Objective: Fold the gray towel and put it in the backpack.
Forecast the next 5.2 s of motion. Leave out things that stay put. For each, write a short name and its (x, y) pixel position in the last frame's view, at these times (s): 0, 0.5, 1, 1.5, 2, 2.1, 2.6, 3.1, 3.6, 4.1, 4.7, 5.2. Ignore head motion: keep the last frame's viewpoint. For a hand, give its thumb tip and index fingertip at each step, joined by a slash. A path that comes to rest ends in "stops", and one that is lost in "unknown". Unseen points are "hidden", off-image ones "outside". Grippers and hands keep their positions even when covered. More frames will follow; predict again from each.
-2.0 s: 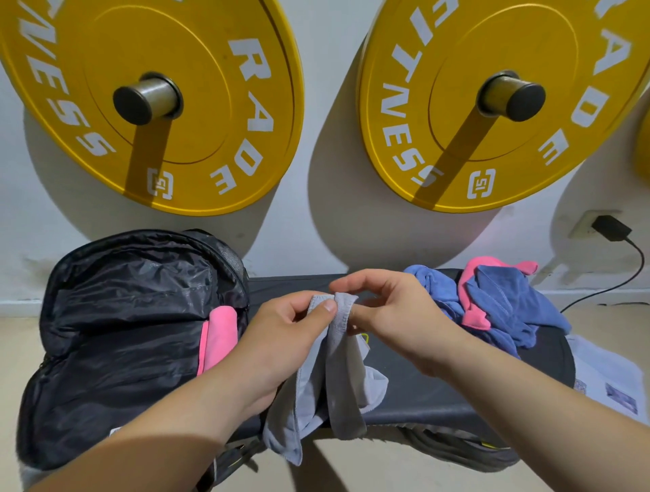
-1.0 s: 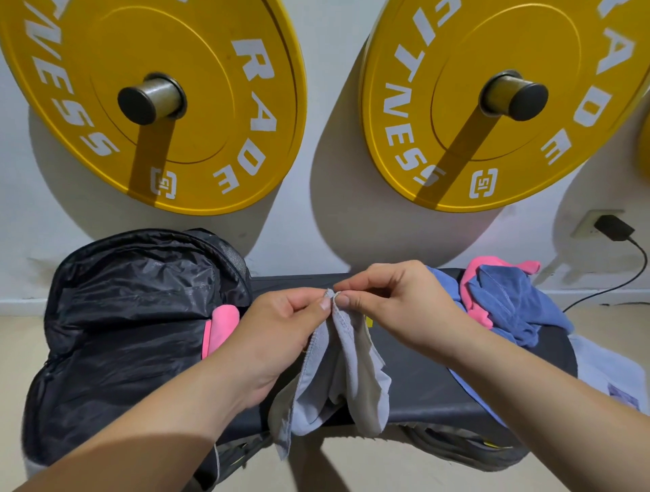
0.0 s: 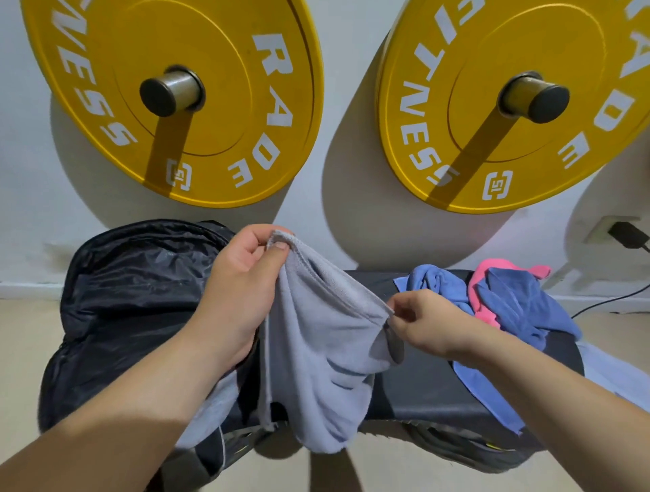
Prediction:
gray towel: (323, 347) (333, 329) (332, 319) (326, 318) (347, 303) (356, 299) (359, 341) (352, 321) (352, 257) (347, 350) (345, 359) (343, 361)
left hand: (284, 245)/(293, 239) (261, 251)/(273, 250) (249, 251)/(258, 247) (243, 254)/(251, 251) (249, 253)/(258, 244) (256, 256)/(265, 245) (267, 252)/(280, 262) (269, 274)/(277, 280) (251, 210)/(259, 214) (268, 350)/(269, 362) (273, 318)/(274, 326) (278, 327)/(280, 326)
right hand: (394, 319)/(395, 333) (440, 296)/(443, 285) (432, 280)/(416, 271) (410, 292)/(411, 282) (453, 237)/(462, 233) (465, 237)/(467, 220) (476, 248)/(468, 238) (472, 282)/(462, 282) (462, 219)/(461, 215) (450, 370)/(443, 375) (429, 336)/(416, 336) (402, 327)/(400, 329)

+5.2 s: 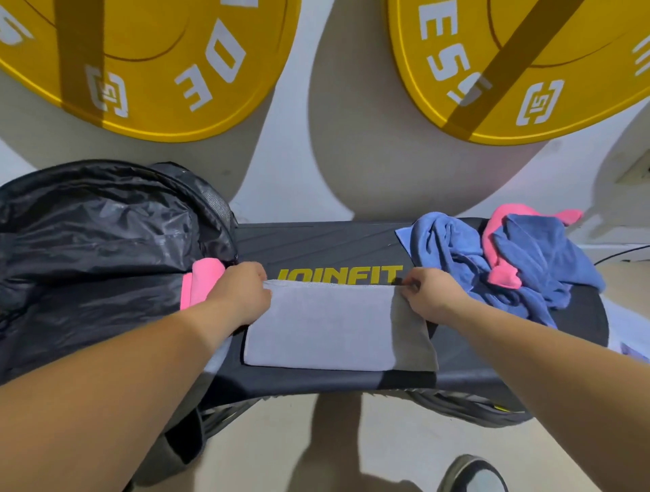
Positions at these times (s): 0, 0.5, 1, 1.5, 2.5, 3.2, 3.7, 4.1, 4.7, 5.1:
gray towel: (338, 327) (351, 328) (339, 321) (337, 318) (321, 324) (320, 319) (319, 316) (320, 309) (318, 315) (320, 317)
left hand: (261, 290)/(263, 289) (299, 347)/(313, 338) (276, 303)/(282, 296) (351, 421)/(337, 325) (284, 397)/(294, 394) (275, 380)/(288, 388) (286, 368)/(296, 358) (277, 347)/(283, 351) (287, 346)/(295, 341) (283, 374)/(299, 368)
right hand: (407, 286)/(404, 288) (431, 300)/(425, 302) (410, 353)/(424, 357) (389, 344)/(412, 365) (352, 377)/(360, 369) (352, 353)/(365, 358) (346, 363)/(359, 361) (350, 337)/(359, 333) (352, 329)/(368, 339) (349, 316)/(368, 320)

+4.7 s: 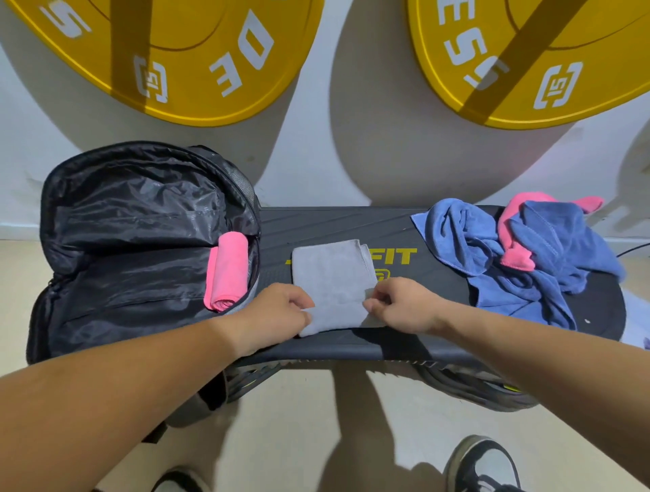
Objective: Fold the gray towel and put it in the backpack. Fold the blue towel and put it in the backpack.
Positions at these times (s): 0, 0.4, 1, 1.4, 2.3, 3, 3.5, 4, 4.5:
gray towel: (334, 287) (336, 289) (334, 293) (337, 294) (336, 293) (257, 225) (132, 276) (199, 274) (186, 275)
left hand: (304, 314)/(312, 310) (301, 338)/(315, 334) (302, 301)/(311, 297) (320, 325)/(317, 306) (324, 314)/(311, 293) (260, 236)/(251, 234) (146, 279)/(131, 281) (204, 281)/(200, 281) (185, 264)/(167, 276)
right hand: (366, 301)/(381, 310) (364, 289)/(382, 295) (357, 297)/(371, 301) (357, 284)/(375, 290) (343, 263)/(373, 284) (264, 194)/(267, 215) (206, 247)/(202, 252) (234, 281)/(232, 269) (239, 270)/(245, 264)

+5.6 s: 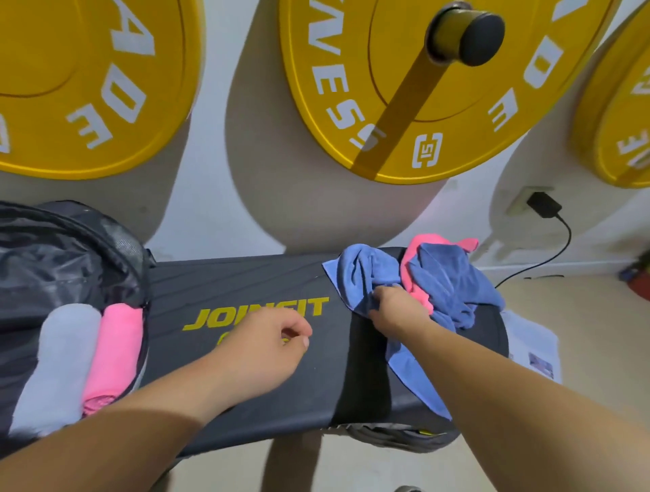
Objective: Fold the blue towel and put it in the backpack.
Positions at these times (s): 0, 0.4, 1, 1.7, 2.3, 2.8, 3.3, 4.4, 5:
light blue towel: (384, 304) (324, 284) (279, 310) (176, 353) (219, 405) (264, 332) (218, 397) (229, 402) (213, 411)
left hand: (302, 335)/(309, 339) (284, 288)/(257, 235) (145, 262)/(150, 275) (133, 283)/(101, 297) (236, 363)/(236, 277) (123, 306)/(130, 310) (224, 300)/(233, 294) (237, 287)/(243, 288) (239, 289)/(269, 299)
right hand: (374, 310)/(376, 303) (307, 219)/(313, 227) (257, 280)/(281, 264) (299, 268)/(301, 272) (266, 257)/(285, 295) (435, 205)/(413, 225) (264, 253)/(289, 289) (256, 278)/(256, 291) (243, 297)/(237, 282)

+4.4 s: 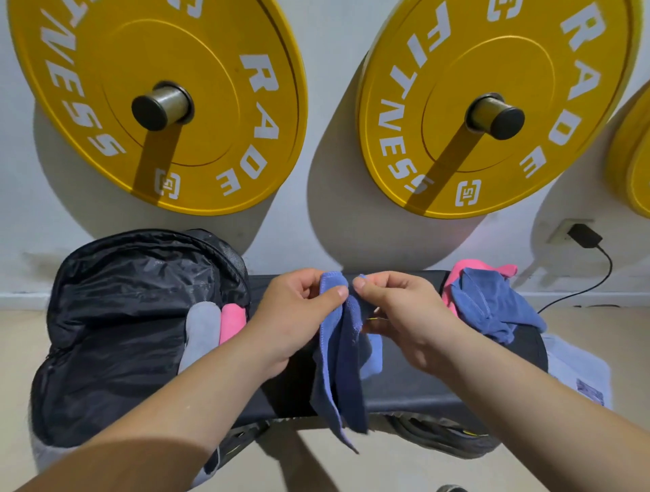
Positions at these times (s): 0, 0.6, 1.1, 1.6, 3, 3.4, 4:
light blue towel: (343, 355) (338, 357) (339, 353) (335, 334) (341, 290) (338, 340) (337, 318)
left hand: (343, 290)/(346, 291) (345, 291)/(364, 298) (343, 288)/(365, 289) (338, 269)/(350, 275) (256, 253)/(269, 260) (254, 248)/(262, 260) (261, 314)/(266, 322)
right hand: (355, 285)/(353, 293) (349, 296)/(346, 286) (353, 288)/(357, 283) (351, 274)/(345, 266) (436, 249)/(436, 256) (436, 249)/(434, 257) (420, 323)/(421, 325)

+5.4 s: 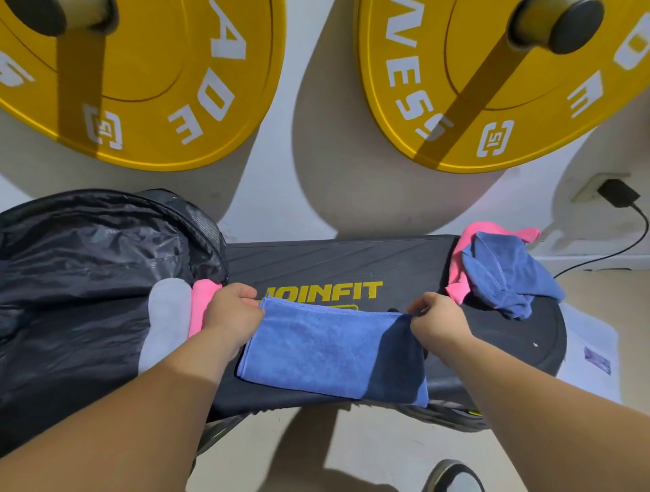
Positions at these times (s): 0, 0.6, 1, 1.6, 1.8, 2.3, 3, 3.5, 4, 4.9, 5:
light blue towel: (333, 351) (336, 352) (337, 351) (315, 340) (312, 339) (299, 345) (293, 332) (295, 237) (306, 318) (309, 332) (307, 332)
left hand: (256, 315)/(254, 295) (278, 377)/(291, 360) (262, 320)/(272, 315) (327, 436)/(315, 388) (309, 405)/(318, 381) (275, 416)/(291, 408) (271, 365)/(263, 376) (255, 261)/(266, 258) (275, 370)/(275, 373) (266, 379)/(280, 379) (277, 388)/(291, 387)
right hand: (426, 323)/(410, 315) (376, 339)/(371, 326) (394, 344)/(390, 341) (379, 370)/(379, 374) (372, 374)/(375, 372) (348, 394)/(351, 381) (322, 358)/(326, 361) (321, 265)/(325, 258) (343, 367)/(347, 365) (348, 377)/(360, 375) (342, 367)/(347, 358)

